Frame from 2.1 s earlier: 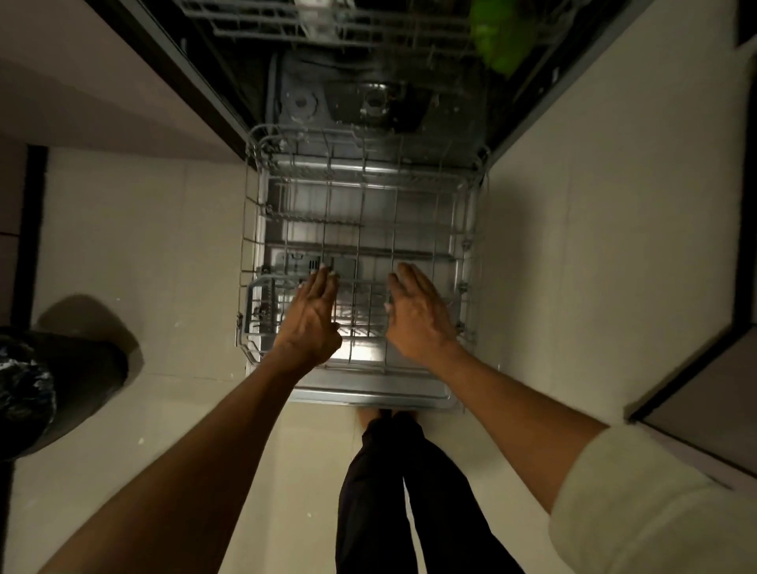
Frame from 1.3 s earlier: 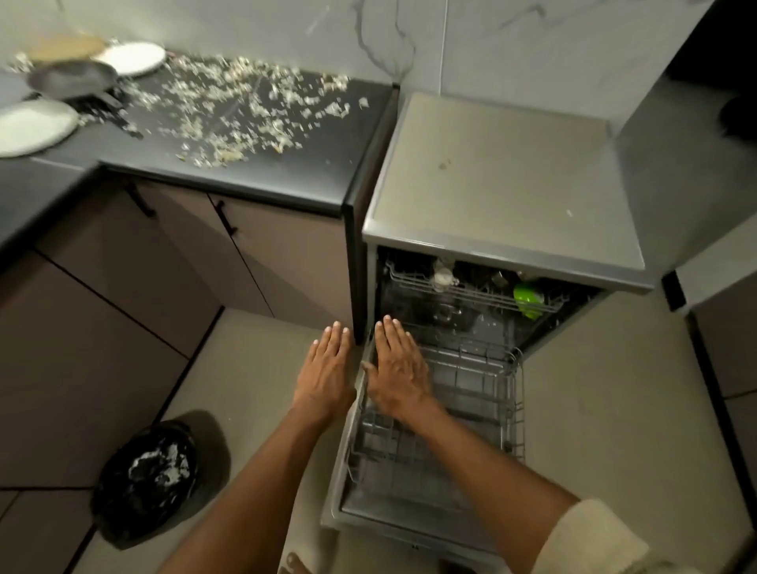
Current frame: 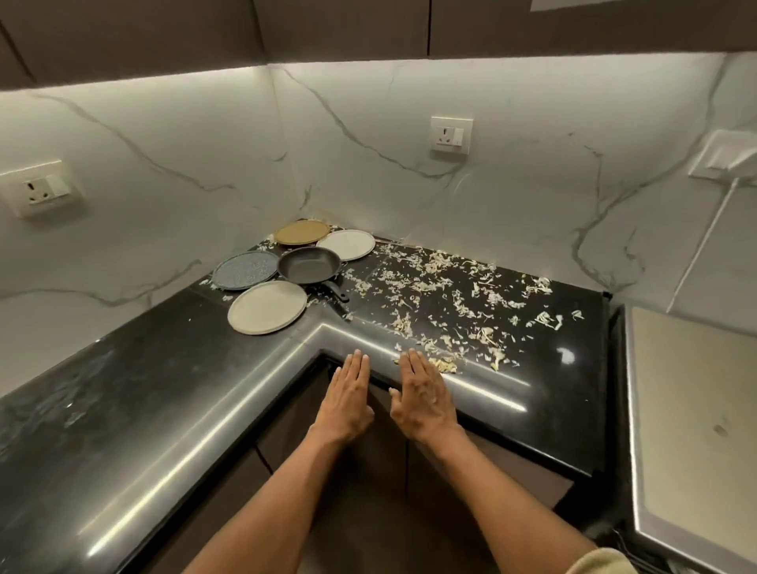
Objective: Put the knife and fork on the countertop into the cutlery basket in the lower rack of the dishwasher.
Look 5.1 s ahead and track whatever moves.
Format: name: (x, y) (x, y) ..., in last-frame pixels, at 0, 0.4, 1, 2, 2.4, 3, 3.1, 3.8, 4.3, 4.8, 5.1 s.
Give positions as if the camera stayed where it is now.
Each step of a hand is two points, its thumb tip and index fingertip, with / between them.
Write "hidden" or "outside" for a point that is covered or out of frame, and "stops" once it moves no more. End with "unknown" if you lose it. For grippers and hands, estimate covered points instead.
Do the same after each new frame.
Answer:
steel table knife: hidden (390, 239) (390, 239) (390, 239) (391, 237) (391, 253) (390, 253) (394, 258) (395, 256) (397, 242) (403, 247)
left hand: (359, 400)/(363, 346) (376, 337)/(379, 299) (377, 274)/(375, 254) (377, 261)/(378, 249) (376, 260)/(379, 252) (376, 259)/(380, 257) (377, 257)/(380, 254) (384, 254)/(389, 251) (383, 257)/(391, 247) (386, 244)/(388, 242) (388, 246)/(388, 245)
right hand: (393, 383)/(406, 344) (401, 326)/(407, 299) (379, 270)/(389, 252) (386, 248)/(396, 241) (389, 249)/(395, 240) (398, 257)/(400, 253) (399, 257)/(400, 253) (398, 257)/(401, 257) (410, 262)/(403, 259) (413, 247)/(410, 244) (424, 256)/(422, 251)

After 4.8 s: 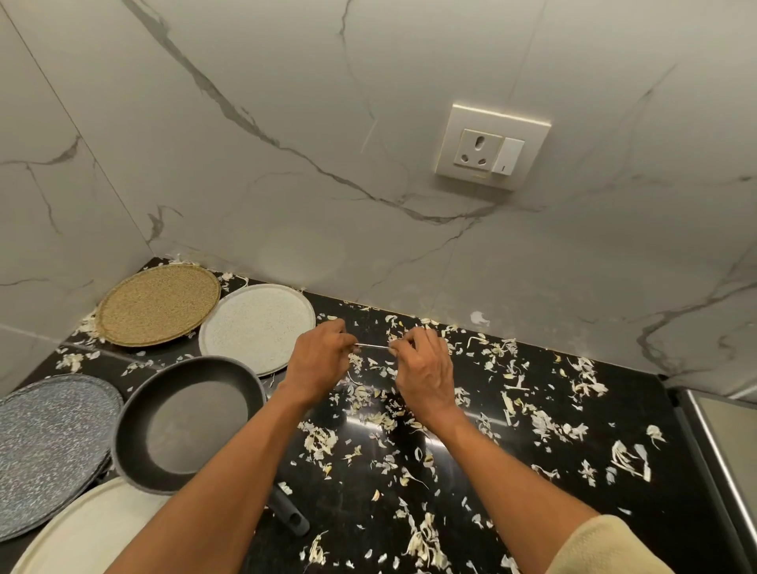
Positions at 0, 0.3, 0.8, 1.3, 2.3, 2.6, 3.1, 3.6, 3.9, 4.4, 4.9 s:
steel table knife: (374, 347) (397, 376) (465, 481) outside outside hidden hidden hidden hidden outside outside
left hand: (352, 351)/(355, 348) (369, 381)/(368, 378) (431, 494)/(429, 491) outside outside unknown
right hand: (405, 353)/(400, 351) (438, 385)/(435, 379) (509, 491)/(510, 496) outside outside unknown

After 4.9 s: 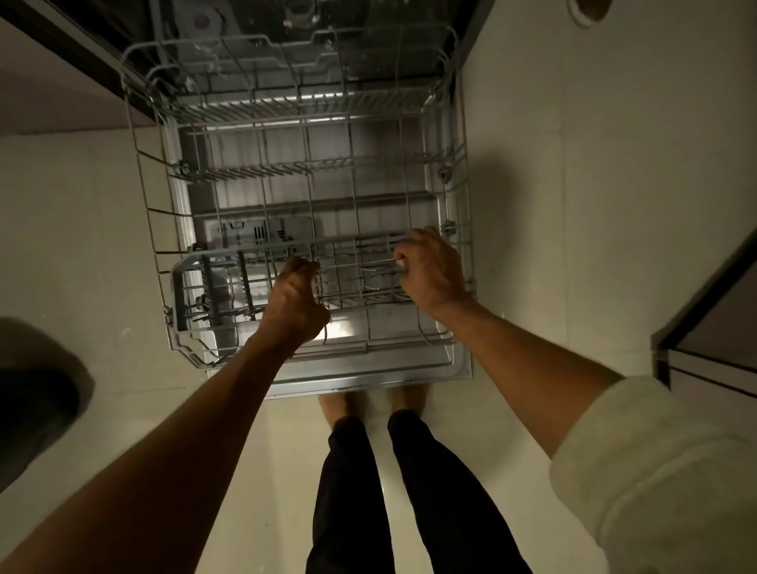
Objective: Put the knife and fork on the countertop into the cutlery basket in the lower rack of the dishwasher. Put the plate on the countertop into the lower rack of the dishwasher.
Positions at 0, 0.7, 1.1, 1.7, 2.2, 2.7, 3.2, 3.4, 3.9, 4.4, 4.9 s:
left hand: (314, 315)/(316, 270) (315, 309)/(317, 261) (317, 309)/(314, 263) (313, 312)/(310, 260) (296, 311)/(290, 245) (137, 346)/(76, 246) unknown
right hand: (408, 277)/(403, 268) (402, 274)/(395, 262) (399, 275)/(393, 263) (398, 276)/(395, 261) (375, 276)/(377, 241) (187, 328)/(203, 234) unknown

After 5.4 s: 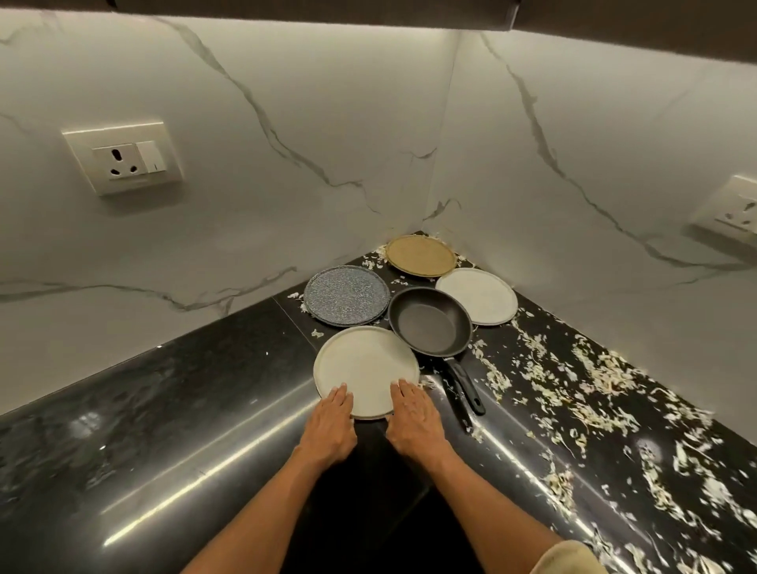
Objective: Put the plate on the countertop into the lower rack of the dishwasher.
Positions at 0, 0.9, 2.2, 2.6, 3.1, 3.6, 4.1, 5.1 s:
large cream plate: (367, 370) (369, 386) outside outside outside hidden hidden hidden
left hand: (349, 414)/(345, 380) (341, 450)/(350, 441) outside outside outside unknown
right hand: (390, 413)/(395, 381) (411, 427)/(398, 420) outside outside outside unknown

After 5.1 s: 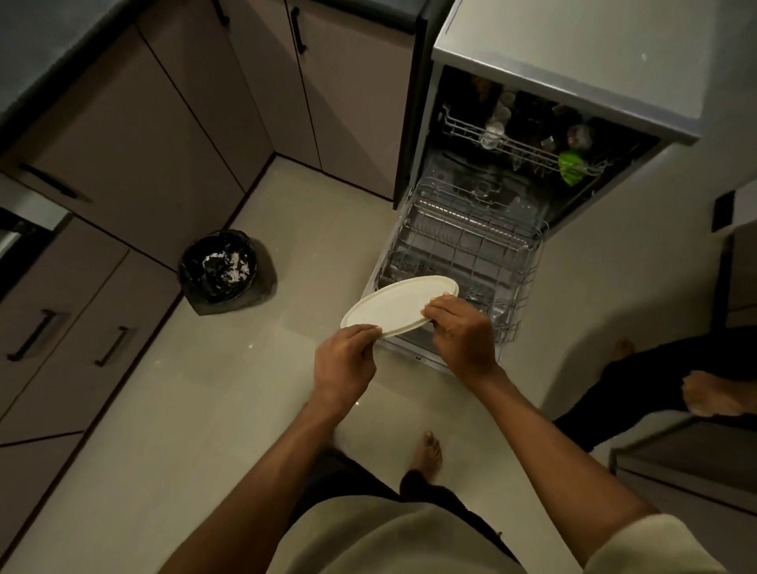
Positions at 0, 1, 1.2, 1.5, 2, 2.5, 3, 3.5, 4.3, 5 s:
large cream plate: (400, 305) (564, 278) (589, 266) (593, 247) (580, 235) (549, 239) (537, 244) (535, 246) (533, 247) (538, 243)
left hand: (373, 344)/(384, 332) (571, 315)/(579, 298) (603, 299)/(609, 284) (611, 273)/(612, 262) (606, 255)/(593, 244) (581, 260)/(554, 251) (574, 263)/(541, 252) (572, 265)/(539, 255) (578, 269)/(541, 258) (569, 264)/(538, 254)
right hand: (438, 321)/(432, 309) (629, 281)/(612, 273) (653, 262)/(635, 254) (650, 238)/(634, 234) (627, 216)/(611, 219) (586, 226)/(574, 225) (567, 233)/(558, 234) (565, 238)/(545, 230) (560, 238)/(548, 238) (562, 244)/(545, 238)

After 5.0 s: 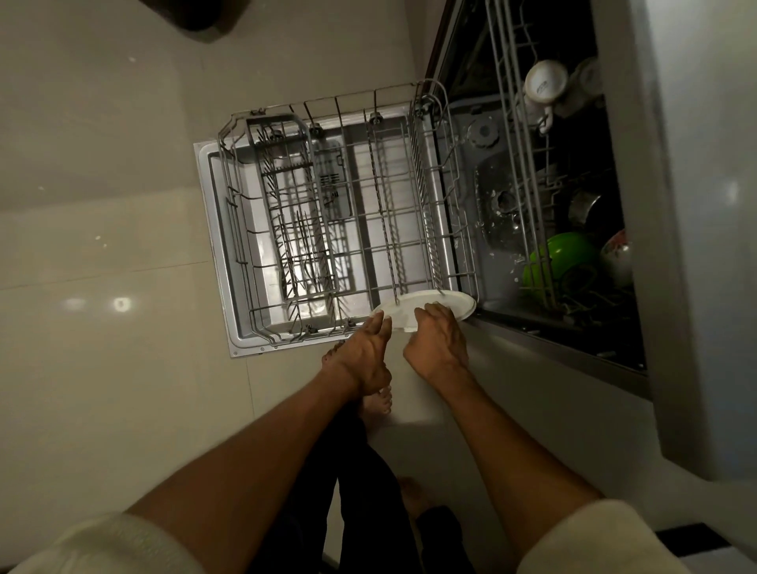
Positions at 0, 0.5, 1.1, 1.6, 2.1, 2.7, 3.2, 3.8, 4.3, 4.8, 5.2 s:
left hand: (384, 364)/(384, 310) (304, 337)/(302, 277) outside outside unknown
right hand: (413, 337)/(418, 308) (305, 320)/(327, 267) outside outside unknown

